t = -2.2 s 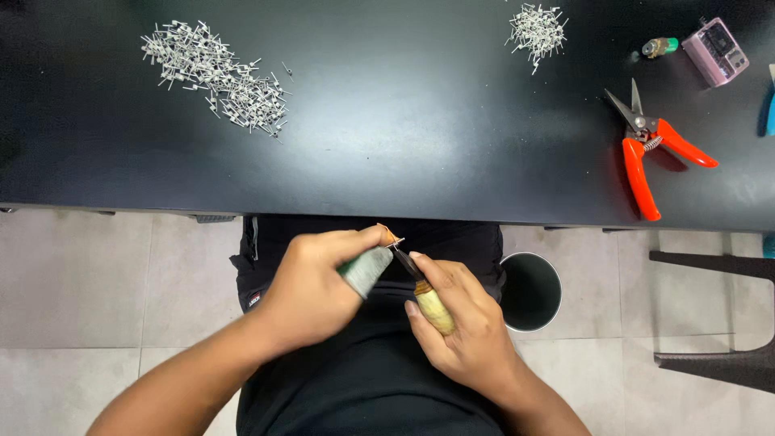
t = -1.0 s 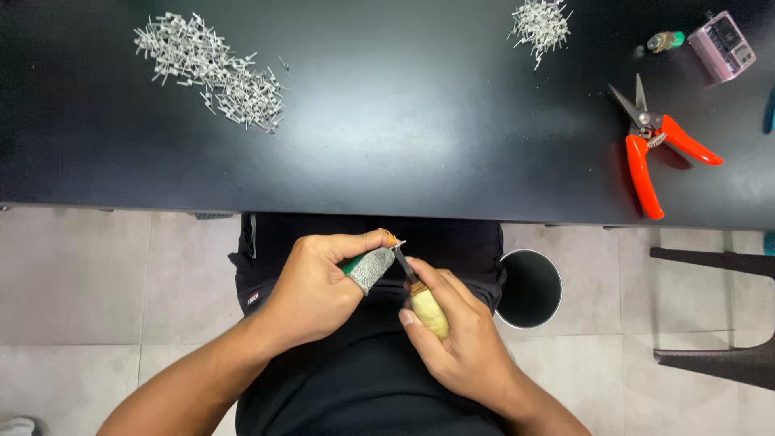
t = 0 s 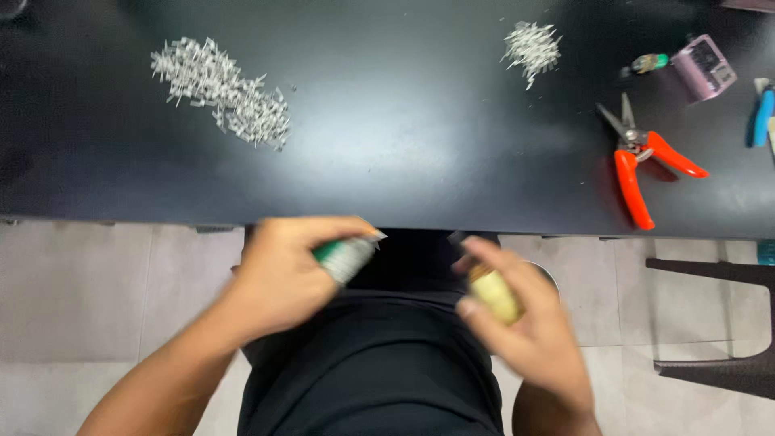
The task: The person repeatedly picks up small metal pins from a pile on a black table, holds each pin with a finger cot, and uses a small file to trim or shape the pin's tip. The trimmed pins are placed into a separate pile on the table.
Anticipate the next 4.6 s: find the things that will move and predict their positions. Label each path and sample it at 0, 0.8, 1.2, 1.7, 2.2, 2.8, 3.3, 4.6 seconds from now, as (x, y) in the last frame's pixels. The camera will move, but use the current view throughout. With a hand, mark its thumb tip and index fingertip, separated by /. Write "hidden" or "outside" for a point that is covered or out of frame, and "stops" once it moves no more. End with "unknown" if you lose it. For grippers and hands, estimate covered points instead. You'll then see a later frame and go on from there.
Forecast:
small pliers with yellow taped handle: (490, 288) (627, 151) stops
green-handled pin holder tool: (329, 252) (309, 159) (306, 164) (305, 163) (266, 105) (215, 127) (147, 163) (233, 135)
small pile of metal pins: (533, 48) (533, 48) (509, 89) (476, 147) (469, 147) (460, 139) stops
left hand: (335, 264)/(376, 240) (341, 148)/(346, 125) (339, 157)/(343, 134) (335, 155)/(344, 130) (288, 98)/(288, 70) (233, 114)/(229, 79) (114, 139)/(109, 123) (256, 133)/(269, 113)
right hand: (463, 302)/(466, 246) (522, 84)/(579, 27) (499, 48)/(501, 19) (508, 138)/(498, 98) (484, 167)/(481, 162) (497, 183)/(489, 175) (233, 182)/(268, 52) (521, 183)/(516, 165)

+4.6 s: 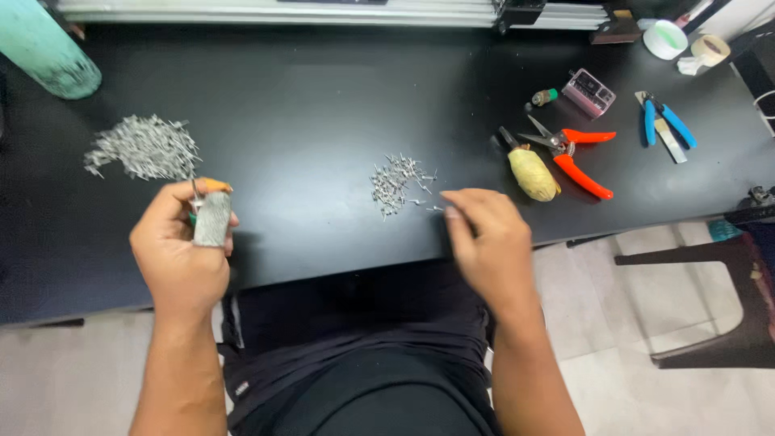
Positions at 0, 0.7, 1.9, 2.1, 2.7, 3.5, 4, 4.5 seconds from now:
small pliers with yellow taped handle: (529, 170) (529, 170) (518, 163) (516, 161) (460, 179) (503, 188) (447, 274) (434, 298)
green-handled pin holder tool: (195, 214) (229, 225) (231, 226) (231, 225) (254, 262) (337, 315) hidden hidden
left hand: (216, 209)/(225, 191) (258, 210)/(258, 194) (257, 215)/(257, 201) (255, 208)/(254, 193) (284, 247)/(282, 226) (366, 302)/(375, 283) (371, 312)/(391, 296) (360, 326)/(390, 295)
right hand: (453, 210)/(445, 196) (389, 198)/(385, 183) (477, 163)/(473, 154) (498, 172)/(516, 140) (442, 192)/(446, 179) (458, 198)/(479, 174) (409, 286)/(423, 262) (396, 305)/(407, 286)

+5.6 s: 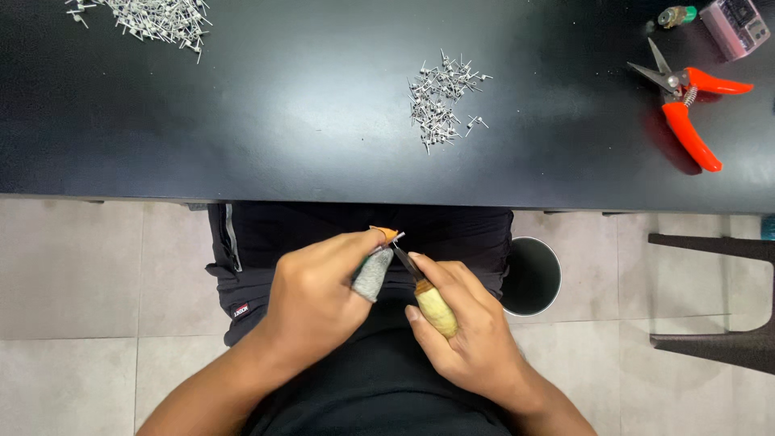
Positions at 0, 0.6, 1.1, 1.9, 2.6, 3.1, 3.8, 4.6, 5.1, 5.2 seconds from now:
small pliers with yellow taped handle: (431, 302) (433, 304) (430, 303) (426, 308) (431, 379) (559, 242) (503, 113) (514, 228) (454, 271) (449, 283)
green-handled pin holder tool: hidden hidden (341, 276) (347, 267) (145, 123) (152, 108) (287, 158) (331, 215) (356, 246) (350, 249)
small metal pin: (481, 121) (481, 121) (481, 121) (481, 121) (481, 121) (481, 121) (465, 170) (445, 229) (399, 220) (393, 220)
left hand: (373, 255)/(388, 235) (357, 267)/(389, 237) (371, 263)/(389, 238) (359, 275)/(393, 241) (160, 120)/(163, 56) (183, 81)/(190, 48) (322, 141)/(330, 121) (420, 244)/(432, 235) (395, 241)/(404, 211) (388, 245)/(399, 212)
right hand: (412, 308)/(414, 256) (416, 308)/(415, 260) (411, 306)/(413, 258) (406, 316)/(405, 261) (426, 400)/(400, 358) (555, 252)/(556, 194) (483, 124)/(489, 102) (455, 232)/(483, 208) (425, 285)/(437, 213) (422, 293)/(429, 231)

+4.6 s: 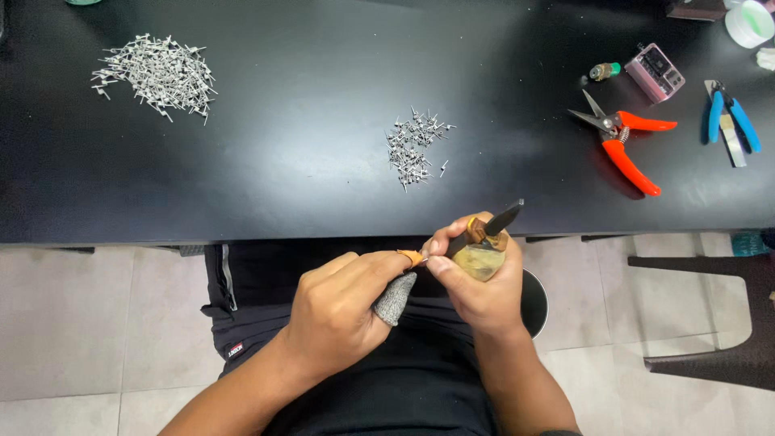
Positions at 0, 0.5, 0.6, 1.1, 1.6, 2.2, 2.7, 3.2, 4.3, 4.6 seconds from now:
small pliers with yellow taped handle: (482, 253) (434, 294) (430, 305) (420, 312) (419, 312) (417, 320) (416, 317) (421, 316) (426, 326) (424, 323)
green-handled pin holder tool: (323, 249) (346, 277) (341, 279) (348, 286) (339, 287) (334, 284) (341, 291) hidden (343, 311) (341, 289)
small metal pin: (425, 258) (384, 253) (378, 252) (389, 261) (386, 261) (376, 260) (384, 268) (379, 262) (373, 282) (378, 270)
left hand: (401, 270)/(410, 261) (380, 270)/(387, 243) (374, 274)/(383, 244) (377, 285)/(389, 255) (379, 278)/(390, 262) (351, 284)/(375, 253) (360, 292)/(384, 266) (347, 285)/(373, 272) (351, 291)/(381, 273) (365, 292)/(384, 269)
right hand: (432, 259)/(454, 237) (409, 308)/(416, 244) (406, 316)/(410, 260) (398, 321)/(399, 271) (405, 313)/(401, 272) (400, 331)/(395, 281) (398, 331)/(395, 282) (402, 329)/(396, 278) (410, 337)/(406, 285) (406, 334)/(403, 283)

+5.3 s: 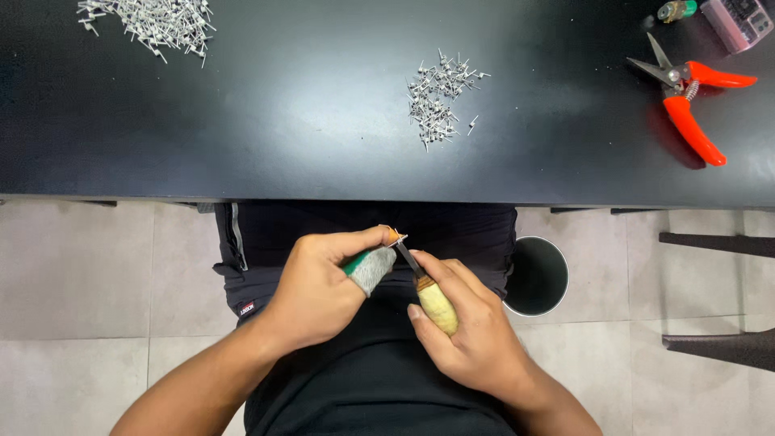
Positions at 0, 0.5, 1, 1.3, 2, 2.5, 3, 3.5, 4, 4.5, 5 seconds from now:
small pliers with yellow taped handle: (432, 298) (432, 298) (442, 295) (443, 296) (435, 294) (461, 301) (449, 335) (451, 331) (435, 337) (465, 300) (466, 275)
small metal pin: (401, 239) (397, 238) (394, 235) (399, 241) hidden hidden hidden hidden hidden (387, 345) (399, 233)
left hand: (386, 263)/(402, 236) (377, 265)/(399, 233) (378, 263)/(383, 234) (351, 265)/(391, 252) (387, 249)/(387, 245) (375, 351)/(382, 327) (364, 377)/(371, 376) (368, 362)/(373, 366) (376, 353)/(374, 359) (373, 346)/(375, 350) (391, 255)/(399, 218)
right hand: (413, 307)/(415, 252) (414, 310)/(412, 256) (420, 309)/(417, 253) (421, 308)/(416, 251) (424, 295)/(415, 251) (466, 309)/(450, 291) (466, 356)/(421, 336) (452, 332)/(430, 323) (454, 332)/(432, 316) (470, 298)/(455, 288) (446, 290)/(436, 233)

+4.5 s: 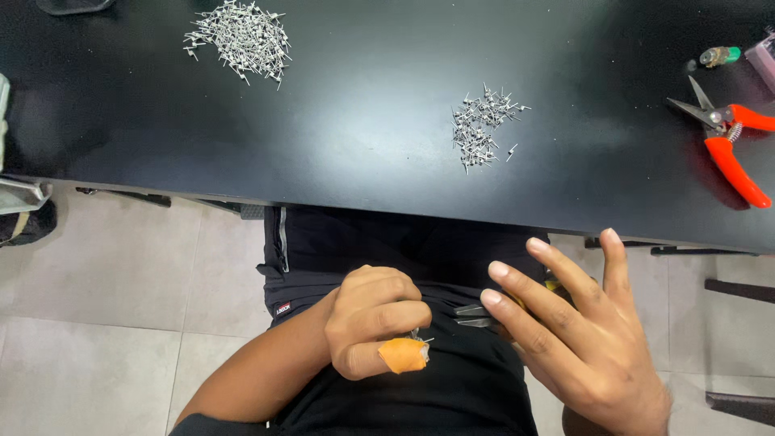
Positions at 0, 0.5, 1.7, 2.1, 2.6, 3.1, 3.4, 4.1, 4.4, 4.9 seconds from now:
small pliers with yellow taped handle: (499, 310) (500, 290) (487, 282) (483, 330) (478, 336) (608, 218) (568, 154) (558, 216) (526, 261) (464, 291)
green-handled pin holder tool: hidden hidden hidden hidden hidden hidden (244, 114) (307, 177) (335, 205) (381, 251)
small metal pin: (425, 342) (437, 245) hidden hidden hidden hidden hidden hidden hidden hidden
small metal pin: (511, 151) (511, 151) (511, 151) (511, 151) (511, 151) (511, 151) (511, 151) (482, 229) (469, 261) (420, 229)
left hand: (412, 342)/(414, 345) (429, 266)/(439, 231) (409, 294)/(405, 269) (402, 363)/(399, 362) (403, 358)/(397, 359) (367, 228)/(337, 214) (274, 100)/(248, 58) (404, 252)/(448, 239) (442, 268)/(465, 259) (418, 252)/(427, 223)
right hand: (504, 309)/(491, 297) (479, 303)/(473, 248) (481, 295)/(466, 259) (496, 342)/(461, 330) (478, 330)/(445, 330) (567, 207)/(618, 163) (542, 165)/(544, 139) (507, 224)/(532, 193) (475, 263)/(496, 245) (440, 299)/(448, 245)

